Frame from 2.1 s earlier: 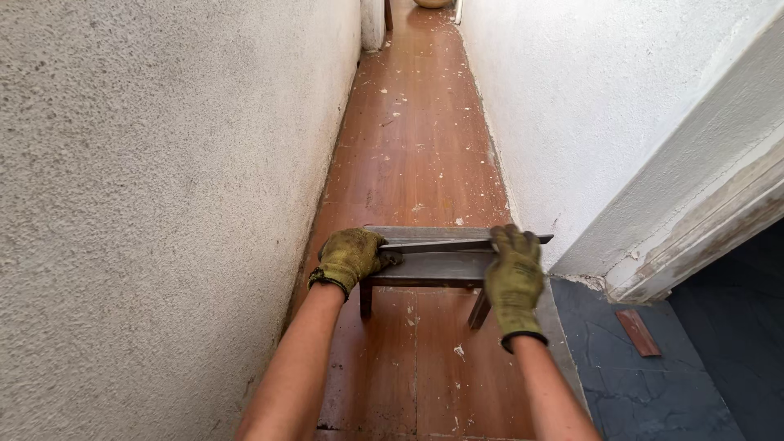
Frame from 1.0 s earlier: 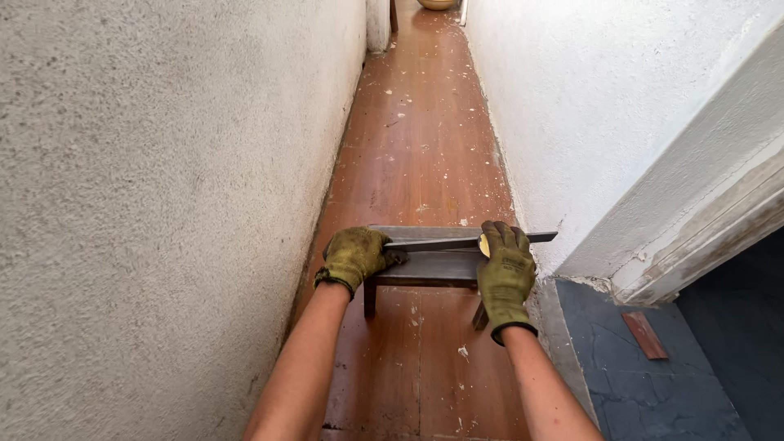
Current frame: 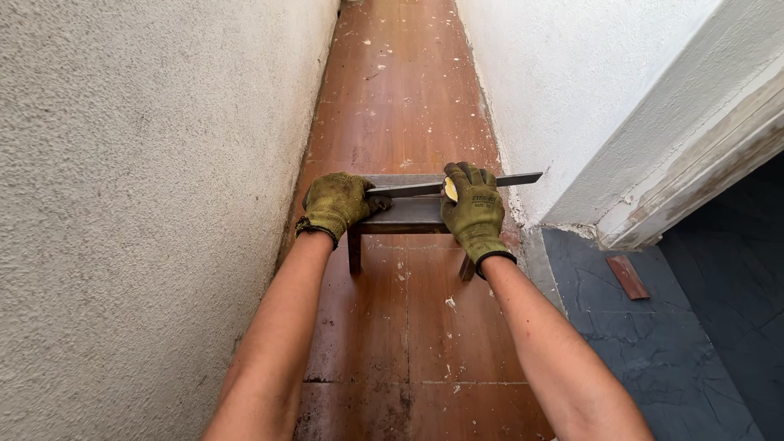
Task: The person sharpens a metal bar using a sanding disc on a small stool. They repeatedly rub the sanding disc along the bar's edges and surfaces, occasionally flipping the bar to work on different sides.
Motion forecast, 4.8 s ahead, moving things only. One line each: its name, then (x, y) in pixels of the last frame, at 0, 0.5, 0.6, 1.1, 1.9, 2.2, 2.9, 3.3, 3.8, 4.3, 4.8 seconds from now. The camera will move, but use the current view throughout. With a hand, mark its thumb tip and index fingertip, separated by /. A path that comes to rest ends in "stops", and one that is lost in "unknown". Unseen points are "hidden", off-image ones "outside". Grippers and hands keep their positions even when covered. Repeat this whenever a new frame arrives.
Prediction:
round sanding disc: (453, 189) (455, 188) (455, 189) (445, 205) hidden hidden (390, 193) (470, 184) (456, 171) (465, 181) (447, 199)
right hand: (446, 194)/(450, 168) (448, 194)/(451, 165) (448, 194)/(451, 166) (445, 210)/(441, 180) (442, 190)/(425, 173) (428, 200)/(426, 164) (408, 209)/(403, 169) (472, 177)/(473, 189) (490, 178)/(456, 169) (480, 184)/(458, 169) (460, 205)/(466, 182)

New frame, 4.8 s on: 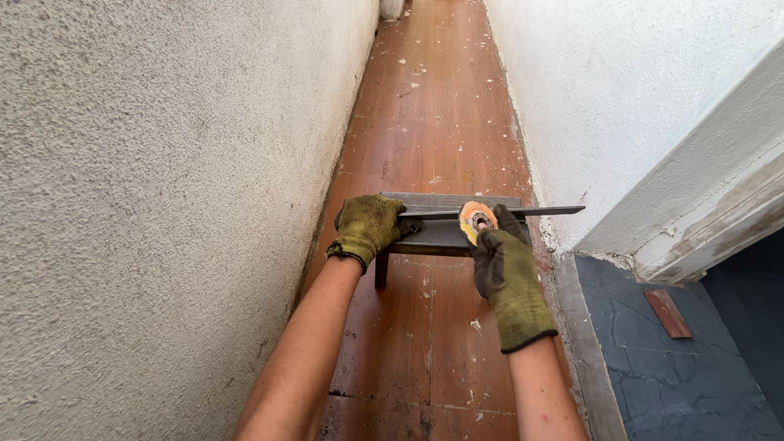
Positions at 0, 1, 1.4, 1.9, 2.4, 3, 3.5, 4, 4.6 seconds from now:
long flat metal bar: (472, 214) (476, 211) (476, 213) (472, 216) (473, 213) (435, 226) stops
round sanding disc: (479, 223) (458, 223) (471, 223) (455, 223) (465, 214) (543, 219) (507, 223) (522, 228) (490, 231)
left hand: (421, 229)/(398, 214) (420, 230)/(398, 216) (424, 229)/(399, 215) (423, 228)/(400, 220) (423, 230)/(403, 214) (371, 242)/(349, 235) stops
right hand: (492, 230)/(499, 207) (472, 223)/(469, 210) (473, 223)/(467, 213) (471, 220)/(466, 207) (484, 219)/(477, 206) (547, 216)/(538, 210) (515, 227)/(505, 221) (502, 224)/(497, 218) (501, 230)/(495, 224)

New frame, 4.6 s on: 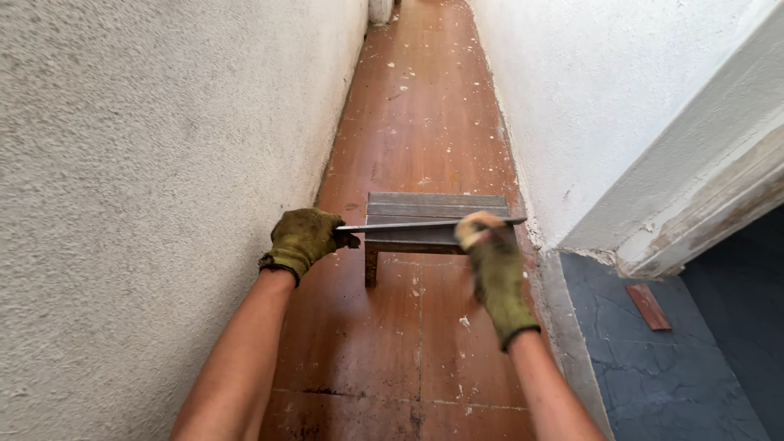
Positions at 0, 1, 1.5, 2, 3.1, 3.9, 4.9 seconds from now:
long flat metal bar: (416, 225) (416, 222) (414, 224) (427, 224) (449, 212) (432, 216) (453, 186)
round sanding disc: (475, 229) (475, 233) (467, 226) (414, 227) (453, 210) (506, 212) (520, 231)
left hand: (357, 244)/(338, 238) (352, 244)/(342, 239) (356, 243)/(339, 235) (354, 233)/(344, 236) (388, 212)/(384, 217) (404, 223)/(378, 207) (442, 247)/(429, 256)
right hand: (486, 227)/(480, 221) (476, 241)/(466, 237) (476, 224)/(468, 224) (426, 225)/(420, 224) (474, 212)/(465, 212) (476, 240)/(484, 217) (498, 215)/(489, 216)

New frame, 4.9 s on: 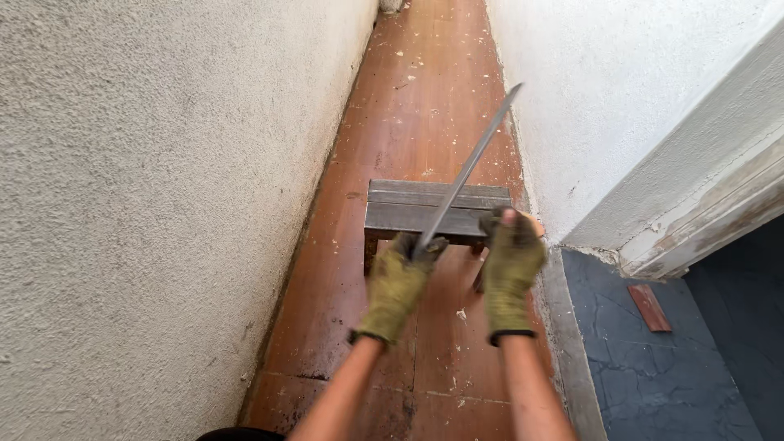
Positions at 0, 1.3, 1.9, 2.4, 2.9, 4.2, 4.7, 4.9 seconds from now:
long flat metal bar: (463, 178) (433, 208) (430, 204) (442, 205) (439, 204) stops
round sanding disc: (529, 228) (517, 207) (532, 196) (501, 214) (505, 217) (504, 207) (503, 193) (504, 192)
left hand: (448, 240)/(435, 249) (380, 205)/(363, 186) (422, 206)/(423, 193) (433, 209)/(423, 196) stops
right hand: (508, 210)/(498, 211) (508, 229)/(515, 198) (507, 209)/(527, 187) (492, 218)/(497, 206) (501, 212)/(507, 205) (501, 199)/(508, 196) (495, 190)/(500, 187) (494, 189)/(498, 187)

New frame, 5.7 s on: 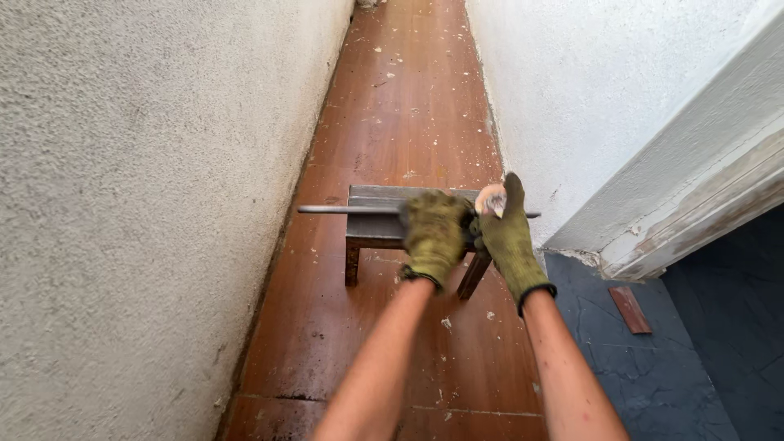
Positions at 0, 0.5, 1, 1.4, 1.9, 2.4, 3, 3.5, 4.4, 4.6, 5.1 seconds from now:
round sanding disc: (492, 202) (495, 201) (494, 201) (499, 206) (498, 202) (496, 212) (510, 214) (463, 223) (449, 226) (501, 224) (448, 225)
left hand: (456, 218)/(463, 208) (457, 218)/(462, 205) (474, 224)/(464, 214) (466, 220)/(468, 212) (474, 219)/(470, 206) (475, 210)/(476, 205) (466, 222)/(469, 209) (427, 223)/(414, 209) (393, 221)/(396, 209) (392, 225)/(391, 205) (390, 224)/(389, 200)
right hand: (487, 215)/(511, 179) (490, 225)/(514, 184) (496, 214)/(516, 180) (495, 215)/(510, 181) (495, 212)/(513, 181) (492, 196)/(505, 184) (504, 225)/(510, 207) (466, 226)/(464, 207) (458, 230)/(457, 217) (478, 223)/(485, 204) (450, 215)/(450, 229)

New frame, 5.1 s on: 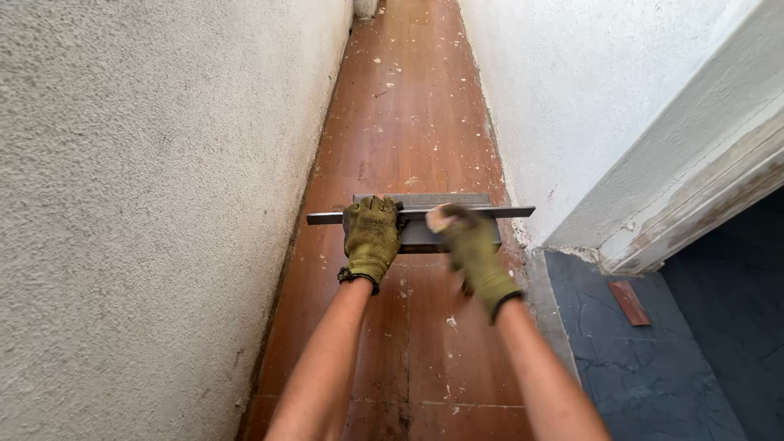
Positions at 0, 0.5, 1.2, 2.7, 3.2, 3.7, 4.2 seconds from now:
round sanding disc: (441, 219) (493, 209) (503, 208) (472, 208) (474, 209) (459, 205) (482, 206)
right hand: (442, 210)/(443, 223) (493, 193)/(489, 210) (494, 203)/(495, 204) (463, 206)/(466, 203) (471, 212)/(467, 196) (451, 207)/(471, 182) (491, 219)/(481, 186)

